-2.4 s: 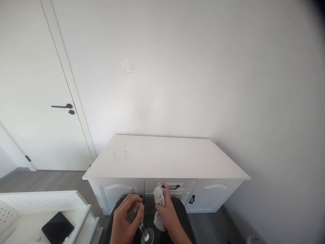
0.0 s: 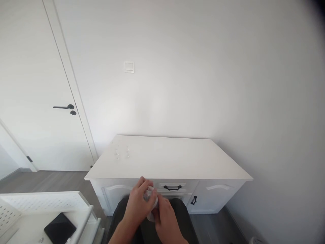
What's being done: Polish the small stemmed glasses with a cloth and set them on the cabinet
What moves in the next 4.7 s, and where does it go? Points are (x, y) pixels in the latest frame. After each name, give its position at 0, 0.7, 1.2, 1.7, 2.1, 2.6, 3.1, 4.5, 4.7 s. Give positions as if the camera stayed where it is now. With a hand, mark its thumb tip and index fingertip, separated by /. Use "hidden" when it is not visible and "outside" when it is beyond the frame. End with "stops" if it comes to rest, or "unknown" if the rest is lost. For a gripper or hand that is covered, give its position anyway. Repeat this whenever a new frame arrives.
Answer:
white cloth: (152, 206) (154, 232) (156, 233) (146, 236) (154, 220) (165, 212) (177, 200) hidden hidden
small clear stemmed glass: (148, 197) (146, 214) (145, 216) (137, 223) (146, 220) (151, 217) (153, 209) (155, 222) (154, 220)
left hand: (152, 189)/(153, 190) (152, 196)/(154, 204) (148, 200)/(151, 210) (150, 213)/(155, 226) (150, 210)/(156, 211) (149, 210)/(155, 209) (143, 206)/(150, 204) (153, 214)/(158, 216) (150, 211)/(155, 211)
right hand: (154, 210)/(149, 201) (153, 236)/(147, 233) (148, 241)/(142, 238) outside/(140, 239) (153, 225)/(148, 217) (166, 204)/(163, 200) (179, 195)/(174, 190) unknown

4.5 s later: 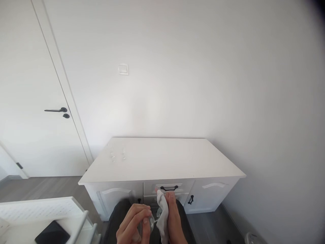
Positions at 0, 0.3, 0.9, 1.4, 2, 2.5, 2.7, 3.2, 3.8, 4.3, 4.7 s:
white cloth: hidden hidden (162, 222) (163, 208) (149, 220) (150, 213) (159, 217) (170, 184) (177, 164) (178, 159) (178, 159)
small clear stemmed glass: (148, 223) (147, 221) (149, 212) (149, 216) (142, 213) (143, 210) (140, 213) (165, 174) (177, 156) (179, 151) (179, 149)
left hand: (146, 215)/(151, 217) (143, 212)/(148, 212) (143, 195)/(145, 199) (145, 203)/(150, 207) (146, 199)/(149, 205) (146, 200)/(150, 204) (141, 200)/(147, 202) (161, 223)/(168, 220) (135, 179)/(135, 179) (128, 160)/(124, 159) (128, 159)/(124, 157)

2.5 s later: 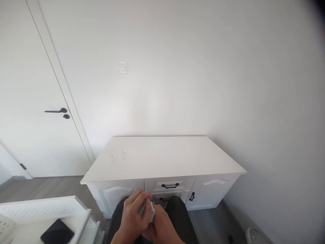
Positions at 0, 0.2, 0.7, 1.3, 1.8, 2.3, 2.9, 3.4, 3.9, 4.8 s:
white cloth: (151, 212) (161, 216) (172, 183) (178, 163) (180, 157) stops
small clear stemmed glass: (144, 209) (141, 211) (168, 171) (178, 155) (180, 150) stops
small clear stemmed glass: (124, 155) (124, 155) (124, 155) (124, 155) (124, 155) (124, 155) (128, 151) (127, 152) (128, 152) (134, 155)
left hand: (147, 199)/(151, 203) (142, 200)/(148, 201) (162, 222)/(170, 218) (137, 178)/(136, 179) (129, 160)/(125, 159) (130, 159)/(125, 157) (131, 159)/(128, 157) (131, 159)/(128, 157) (131, 159)/(128, 157) (138, 162)/(136, 160)
right hand: (143, 221)/(143, 218) (157, 212)/(158, 213) (157, 220)/(154, 223) (176, 162)/(178, 160) (178, 158)/(180, 156) (177, 158)/(179, 157) stops

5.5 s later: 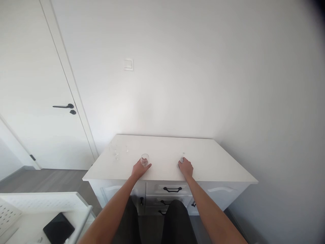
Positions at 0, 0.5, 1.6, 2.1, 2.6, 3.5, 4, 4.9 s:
white cloth: (181, 161) (181, 161) hidden (146, 242) (149, 236) (152, 209) (146, 229) (141, 241)
small clear stemmed glass: (145, 160) (143, 168) hidden (119, 221) (123, 217) (136, 212) (139, 224) (137, 237)
left hand: (148, 164)/(146, 161) (151, 171)/(149, 174) unknown

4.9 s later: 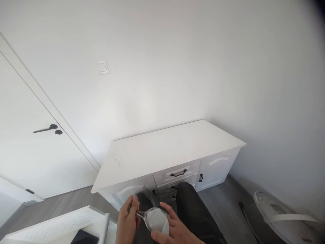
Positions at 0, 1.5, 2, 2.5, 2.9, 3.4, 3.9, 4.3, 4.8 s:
white cloth: (158, 222) (166, 209) (167, 201) (189, 179) (171, 195) (171, 211) (173, 211) (172, 202) (171, 201)
small clear stemmed glass: (153, 219) (160, 207) (160, 200) (154, 188) (160, 200) (163, 215) (163, 217) (163, 210) (162, 201)
right hand: (159, 235)/(156, 227) (168, 216)/(164, 198) (170, 200)/(166, 190) (185, 177)/(187, 175) (177, 191)/(172, 182) (169, 216)/(165, 200) (167, 215)/(162, 207) (169, 204)/(167, 199) (172, 207)/(171, 185)

